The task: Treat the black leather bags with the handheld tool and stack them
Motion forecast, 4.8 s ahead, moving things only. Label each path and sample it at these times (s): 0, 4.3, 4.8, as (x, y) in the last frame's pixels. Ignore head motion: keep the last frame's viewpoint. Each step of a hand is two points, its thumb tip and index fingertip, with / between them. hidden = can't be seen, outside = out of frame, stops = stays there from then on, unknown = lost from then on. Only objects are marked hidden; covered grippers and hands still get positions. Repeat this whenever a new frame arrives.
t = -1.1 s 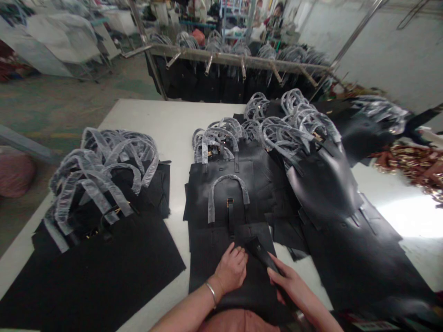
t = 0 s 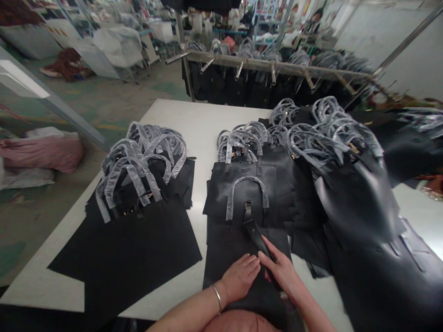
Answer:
black handheld tool with hose: (260, 243) hidden outside
black leather bag panel with handle and buckle: (240, 189) (242, 237) (241, 249)
left hand: (255, 278)/(262, 268) (215, 237)/(211, 224) (270, 285)/(278, 268)

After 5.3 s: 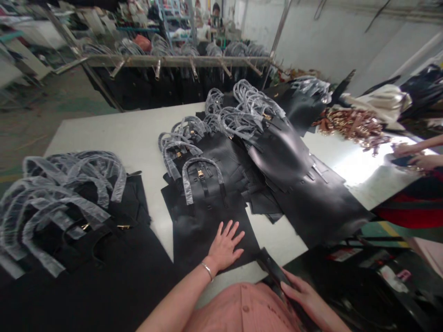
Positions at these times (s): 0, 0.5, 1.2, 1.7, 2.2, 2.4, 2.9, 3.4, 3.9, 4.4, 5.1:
black handheld tool with hose: (276, 271) (250, 228) (250, 213) (248, 209) (245, 219) (250, 214) (239, 216) (217, 220) (206, 231) (188, 229) (206, 216)
black leather bag panel with handle and buckle: (210, 236) (213, 247) (210, 244) stops
left hand: (244, 251)/(245, 233) (246, 267)/(248, 244) (244, 261)/(244, 239) (244, 261)/(243, 240) (225, 252)/(224, 235) (210, 247)/(210, 233) (213, 246)/(213, 233) (218, 245)/(216, 232) (219, 244)/(218, 234) (219, 245)/(219, 239) (193, 217)/(196, 208)
right hand: (278, 278)/(271, 265) (246, 227)/(244, 219) (245, 208)/(244, 207) (243, 205)/(245, 203) (243, 223)/(245, 218) (247, 212)/(249, 212) (238, 224)/(241, 213) (214, 226)/(217, 215) (200, 229)/(203, 226) (178, 227)/(182, 222) (201, 220)/(208, 208)

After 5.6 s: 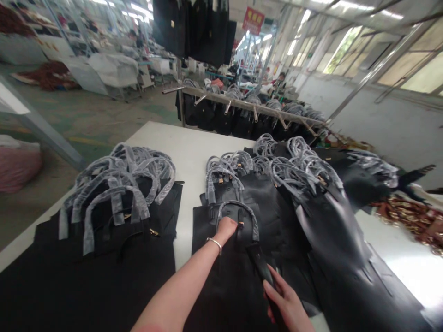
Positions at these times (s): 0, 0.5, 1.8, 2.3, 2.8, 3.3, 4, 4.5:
black handheld tool with hose: (264, 273) (285, 280) (273, 326) (272, 329) (266, 307) (244, 297) (311, 298) (285, 322)
black leather bag panel with handle and buckle: (232, 284) (238, 289) (239, 329) (237, 326) (234, 316) (236, 314) outside (205, 318)
left hand: (239, 224)/(238, 229) (256, 226)/(256, 239) (252, 311)/(256, 303) (251, 315)/(247, 299) (209, 271)/(205, 257) (211, 265)/(209, 260) (267, 268)/(265, 252) (237, 293)/(242, 272)
right hand: (263, 278)/(266, 265) (286, 292)/(287, 278) outside/(275, 314) outside/(278, 324) (271, 326)/(269, 298) (243, 311)/(242, 285) (320, 322)/(309, 290) (288, 325)/(282, 308)

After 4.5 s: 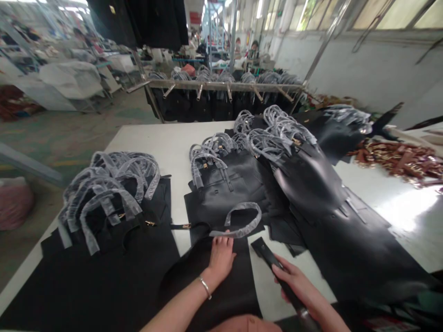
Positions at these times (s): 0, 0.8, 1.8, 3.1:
black handheld tool with hose: (271, 261) (257, 248) (241, 256) (198, 252)
left hand: (233, 252)/(234, 236) (233, 255)/(231, 238) (227, 266)/(222, 253) (226, 266)/(228, 254)
right hand: (272, 262)/(270, 253) (255, 245)/(254, 240) (238, 257)/(239, 248) (196, 255)/(197, 243)

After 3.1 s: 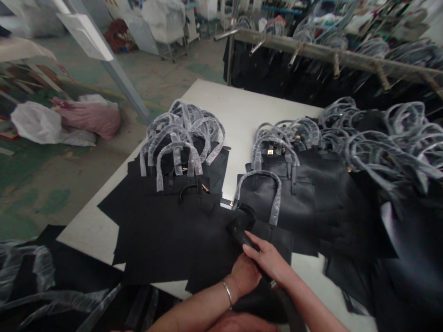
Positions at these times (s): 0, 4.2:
stack of black leather tote bags: (202, 159) (170, 197)
left hand: (263, 267)/(269, 257) (145, 238)/(159, 220)

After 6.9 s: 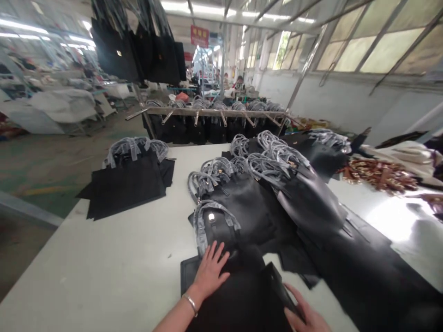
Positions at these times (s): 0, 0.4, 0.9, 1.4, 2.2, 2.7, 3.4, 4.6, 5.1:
black handheld tool with hose: hidden (287, 289) (283, 280) (270, 264) (272, 285) (260, 276) (241, 287) (237, 290) (232, 296)
black leather tote bag with gold clasp: (228, 295) (233, 316) (233, 318) (233, 318) (233, 318) (233, 318) (233, 318) (234, 317) (234, 325)
left hand: (226, 273)/(230, 254) (232, 310)/(249, 287) (242, 310)/(251, 287) (241, 309)/(250, 286) (250, 305)/(249, 284) (247, 308)/(251, 293) (213, 289)/(204, 272) (209, 291)/(206, 277) (218, 298)/(221, 283)

